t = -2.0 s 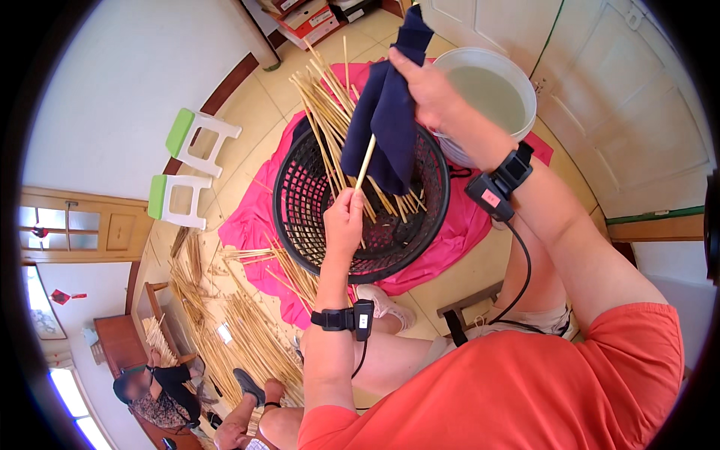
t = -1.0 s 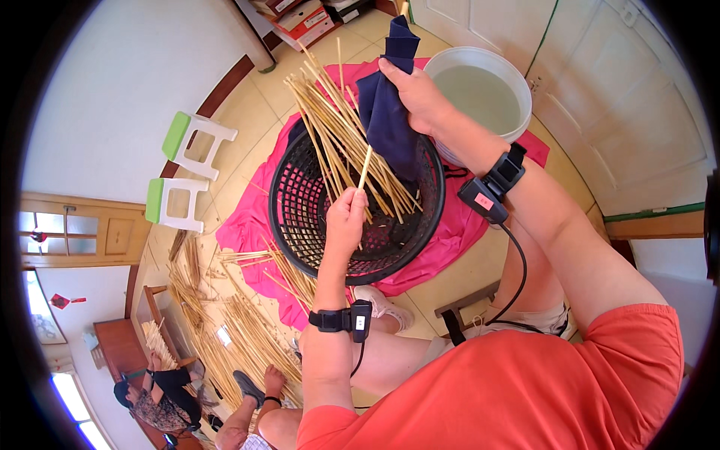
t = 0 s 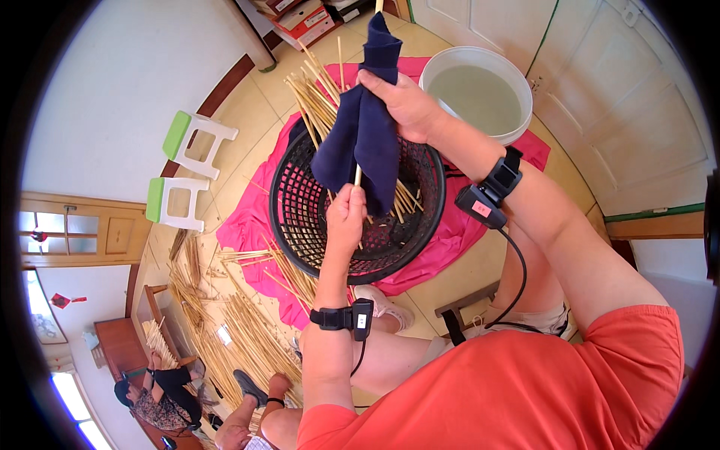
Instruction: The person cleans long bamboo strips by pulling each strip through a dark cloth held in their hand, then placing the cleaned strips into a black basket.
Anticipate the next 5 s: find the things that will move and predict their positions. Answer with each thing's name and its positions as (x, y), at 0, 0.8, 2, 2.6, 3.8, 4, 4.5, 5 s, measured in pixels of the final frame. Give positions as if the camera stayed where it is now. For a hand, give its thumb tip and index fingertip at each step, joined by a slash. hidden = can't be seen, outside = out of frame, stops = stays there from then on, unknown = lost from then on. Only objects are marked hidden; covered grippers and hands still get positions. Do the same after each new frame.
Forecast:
dark navy cloth: (369, 121) (377, 143) (368, 157) (356, 157) (372, 123) (370, 124) (377, 138) (367, 155)
long bamboo strip: (359, 172) (354, 151) (350, 158) (346, 162) (353, 149) (358, 155) (361, 154) (360, 166)
left hand: (358, 188)/(363, 202) (348, 179)/(350, 189) (350, 173)/(346, 183) (347, 171)/(353, 181) (348, 180)/(341, 190) (356, 182)/(358, 195) (357, 180)/(352, 192) (360, 173)/(369, 190)
right hand: (365, 72)/(359, 84) (357, 92)/(357, 100) (346, 119)/(345, 125) (336, 128)/(335, 132) (367, 81)/(365, 91) (363, 82)/(361, 93) (366, 94)/(363, 104) (349, 122)/(347, 132)

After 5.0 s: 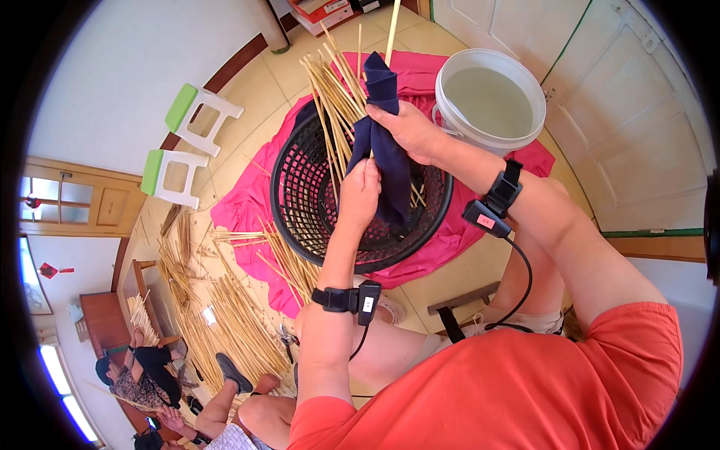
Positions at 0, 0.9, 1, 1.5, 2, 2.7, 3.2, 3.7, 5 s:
dark navy cloth: (381, 142) (375, 148) (383, 147) (403, 115) (382, 138) (379, 140) (376, 151) stops
long bamboo strip: (372, 152) (365, 152) (370, 150) (382, 129) (373, 157) (373, 158) (375, 65) (376, 68) (381, 70)
left hand: (372, 160)/(378, 178) (368, 159)/(375, 173) (370, 160)/(378, 171) (368, 168)/(363, 174) (367, 167)/(375, 183) (372, 160)/(381, 174) (371, 160)/(379, 174) (369, 158)/(379, 171) (369, 161)/(370, 164)
right hand: (368, 107)/(364, 116) (360, 121)/(357, 129) (364, 112)/(361, 121) (396, 73)/(392, 84) (368, 108)/(361, 115) (365, 115)/(361, 126) (360, 126)/(357, 132) (359, 127)/(359, 135) (361, 121)/(360, 130)

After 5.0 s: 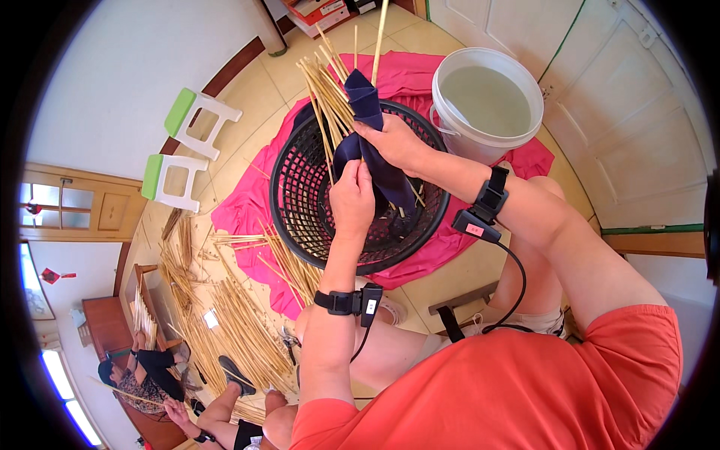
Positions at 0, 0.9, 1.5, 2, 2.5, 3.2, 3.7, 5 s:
dark navy cloth: (370, 152) (366, 151) (381, 139) (371, 145) (366, 153) (361, 162) (366, 162) (396, 114)
long bamboo strip: (375, 72) (360, 68) (369, 149) (368, 58) (356, 67) (357, 81) (365, 83) (378, 123)
left hand: (364, 164)/(366, 166) (356, 160)/(367, 174) (370, 161)/(370, 173) (363, 160)/(372, 178) (360, 159)/(367, 168) (344, 155)/(357, 173) (354, 153)/(359, 170) (361, 182)/(359, 176)
right hand: (355, 124)/(354, 132) (351, 130)/(350, 140) (366, 103)/(363, 111) (356, 118)/(353, 126) (348, 131)/(347, 138) (346, 144)/(350, 157) (348, 139)/(345, 147) (389, 72)/(386, 82)

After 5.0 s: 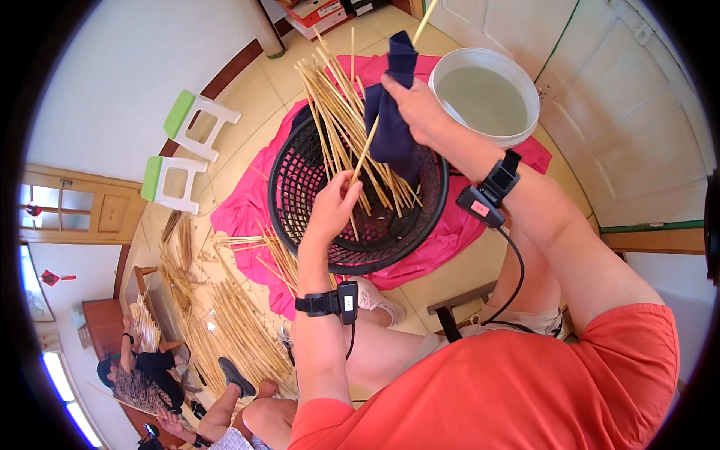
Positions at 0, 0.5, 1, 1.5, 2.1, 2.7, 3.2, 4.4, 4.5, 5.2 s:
dark navy cloth: (391, 117) (395, 118) (425, 80) (425, 82) (373, 140) (385, 124) (421, 88) (363, 204) (363, 205) (382, 203)
long bamboo strip: (375, 126) (378, 123) (388, 108) (349, 138) (328, 95) (368, 129) (352, 141) (294, 130) (294, 135) (199, 217)
left hand: (358, 184)/(356, 178) (362, 170)/(361, 175) (328, 196)/(328, 202) (286, 230)/(291, 233) (312, 182)/(315, 171) (346, 182)/(344, 182) (290, 224)/(290, 224) (317, 150)/(322, 144) (316, 151)/(322, 145) (207, 214)/(210, 206)
right hand: (385, 75)/(381, 85) (392, 67)/(387, 78) (435, 36)/(426, 46) (447, 30)/(437, 36) (364, 106)/(358, 121) (381, 78)/(376, 90) (436, 41)/(426, 47) (343, 188)/(343, 187) (344, 189)/(345, 187) (363, 195)/(365, 188)

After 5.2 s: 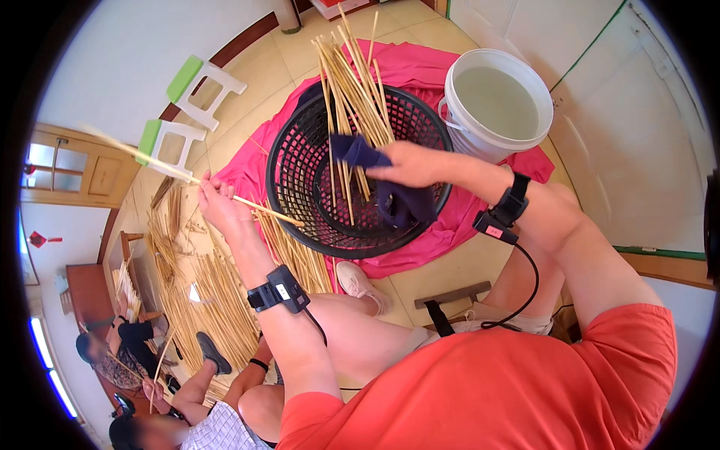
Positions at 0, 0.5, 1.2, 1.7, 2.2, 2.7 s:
dark navy cloth: (388, 186) (395, 132) (404, 126) (417, 112) (442, 110) (463, 108)
long bamboo strip: (193, 180) (196, 218) hidden hidden hidden hidden
left hand: (203, 178)/(207, 171) (217, 242)/(218, 242) (258, 285)/(257, 289) (280, 194)/(281, 193) (372, 159)/(370, 163) (401, 161)/(392, 168)
right hand: (370, 174)/(371, 168) (387, 91)/(385, 103) (399, 76)/(396, 89) (412, 68)/(405, 82) (448, 69)/(439, 80) (474, 71)/(464, 81)

